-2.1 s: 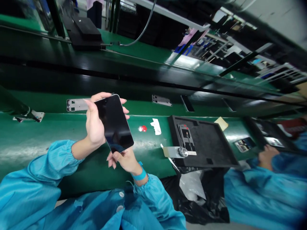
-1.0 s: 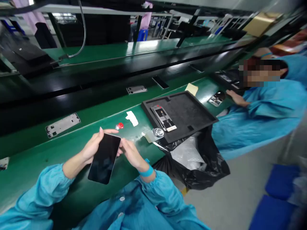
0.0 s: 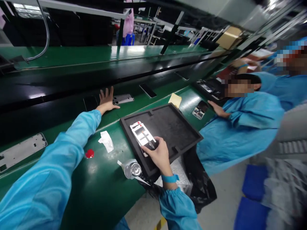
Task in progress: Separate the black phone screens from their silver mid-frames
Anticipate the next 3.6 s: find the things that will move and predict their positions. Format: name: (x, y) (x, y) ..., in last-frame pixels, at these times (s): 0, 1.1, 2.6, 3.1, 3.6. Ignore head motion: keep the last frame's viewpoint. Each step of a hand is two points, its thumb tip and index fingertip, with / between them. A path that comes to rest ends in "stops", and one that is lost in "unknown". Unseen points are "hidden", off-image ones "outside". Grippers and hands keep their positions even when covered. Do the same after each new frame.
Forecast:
silver mid-frame: (123, 99) (93, 173) (92, 161) (93, 174) (90, 171)
black phone screen: (144, 137) (64, 199) outside hidden (70, 210)
left hand: (118, 94)/(118, 93) outside/(80, 189) unknown
right hand: (141, 144)/(152, 140) (91, 206)/(100, 204) unknown

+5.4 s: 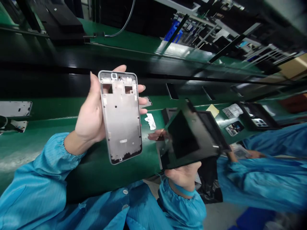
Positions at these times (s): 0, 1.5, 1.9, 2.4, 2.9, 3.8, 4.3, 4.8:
silver mid-frame: (121, 116) hidden (130, 123) (143, 146) (128, 120) (127, 116) (136, 93) hidden
black phone screen: (186, 139) (139, 113) (139, 123) (141, 146) (129, 120) (133, 117) (145, 92) (172, 90)
right hand: (162, 170)/(160, 133) (136, 140)/(137, 109) (137, 132)/(138, 111) (172, 124)/(148, 139) (145, 135)/(129, 144) (121, 146)/(119, 148) (192, 170)/(164, 159) (184, 134)/(184, 133)

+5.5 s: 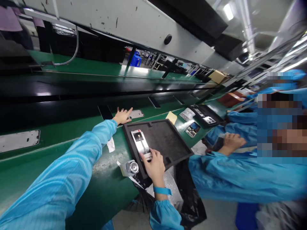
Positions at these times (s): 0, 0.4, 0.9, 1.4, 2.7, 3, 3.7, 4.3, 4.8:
silver mid-frame: (135, 114) (130, 109) (63, 151) outside (36, 202) (50, 186) (16, 172) (21, 185) (10, 171)
black phone screen: (141, 145) (141, 144) (143, 144) (151, 143) (63, 154) (66, 157) (44, 133) (57, 136) (88, 150)
left hand: (131, 120)/(131, 114) (132, 111)/(131, 102) (19, 114)/(61, 104) outside/(20, 165) (2, 196)/(70, 163) (32, 212)/(67, 164) outside/(29, 150) outside/(52, 135) outside/(14, 117)
right hand: (142, 153)/(148, 149) (142, 153)/(148, 150) (142, 152)/(149, 153) (148, 144)/(153, 152) (70, 179)/(70, 149) (61, 172)/(67, 155) (91, 148)/(96, 154) (56, 155)/(54, 159) (91, 167)/(70, 162)

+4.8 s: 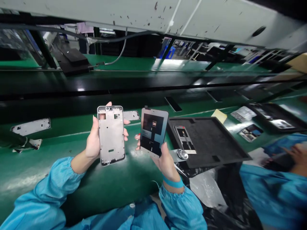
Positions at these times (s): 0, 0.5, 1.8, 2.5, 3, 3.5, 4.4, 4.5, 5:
silver mid-frame: (111, 135) (109, 131) (114, 139) (124, 165) (124, 163) (109, 139) (101, 134) (101, 134) (123, 117)
black phone screen: (153, 131) (133, 147) (118, 143) (127, 171) (128, 170) (110, 145) (102, 137) (105, 137) (138, 119)
left hand: (97, 111)/(111, 101) (93, 115)/(103, 97) (115, 122)/(116, 110) (118, 135)/(138, 139) (124, 138)/(134, 137) (94, 107)/(106, 108) (71, 106)/(88, 104) (68, 109)/(91, 106) (110, 95)/(120, 99)
right hand: (164, 141)/(140, 137) (139, 166)/(137, 141) (112, 157)/(114, 136) (140, 141)/(118, 142) (132, 136)/(133, 152) unknown

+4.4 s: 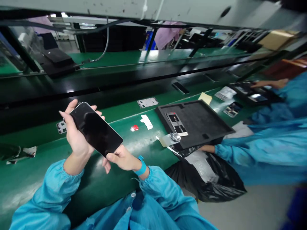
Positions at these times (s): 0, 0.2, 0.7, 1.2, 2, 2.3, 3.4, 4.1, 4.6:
silver mid-frame: (95, 130) (95, 130) (116, 112) hidden hidden hidden hidden hidden hidden
black phone screen: (95, 130) (98, 130) (131, 110) (139, 102) (148, 94) stops
silver mid-frame: (148, 102) (148, 102) (148, 102) (148, 102) (148, 102) (154, 99) (124, 137) (128, 140) (139, 132)
black phone screen: (177, 124) (177, 124) (177, 124) (177, 123) (175, 123) (175, 122) hidden (148, 114) (149, 118)
left hand: (60, 106)/(77, 102) (56, 109)/(80, 103) (99, 92)/(110, 95) unknown
right hand: (107, 156)/(106, 167) (103, 160)/(103, 167) (183, 144)/(170, 153) (185, 129)/(185, 135) (180, 129)/(185, 126) (179, 129)/(184, 125) unknown

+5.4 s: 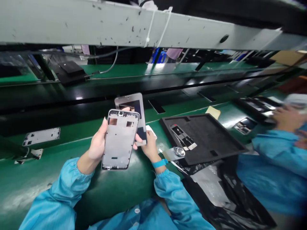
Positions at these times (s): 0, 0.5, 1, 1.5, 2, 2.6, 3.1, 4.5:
silver mid-frame: (120, 140) (121, 146) (116, 139) (118, 130) (125, 136) (129, 144) (121, 140) (120, 136)
black phone screen: (133, 115) (146, 132) (165, 140) (144, 145) (141, 136) (133, 137) (122, 138) (120, 136)
left hand: (106, 113)/(129, 108) (102, 117)/(131, 109) (95, 111)/(126, 106) (102, 111)/(110, 98) (123, 132)/(121, 111) (134, 135)/(127, 118) (111, 116)/(125, 112) (105, 106)/(118, 110)
right hand: (138, 134)/(138, 136) (156, 139)/(135, 141) (163, 157)/(153, 140) (147, 168)/(143, 143) (139, 159)/(139, 132) (131, 161)/(131, 132) (128, 153)/(129, 129) (133, 155)/(126, 169)

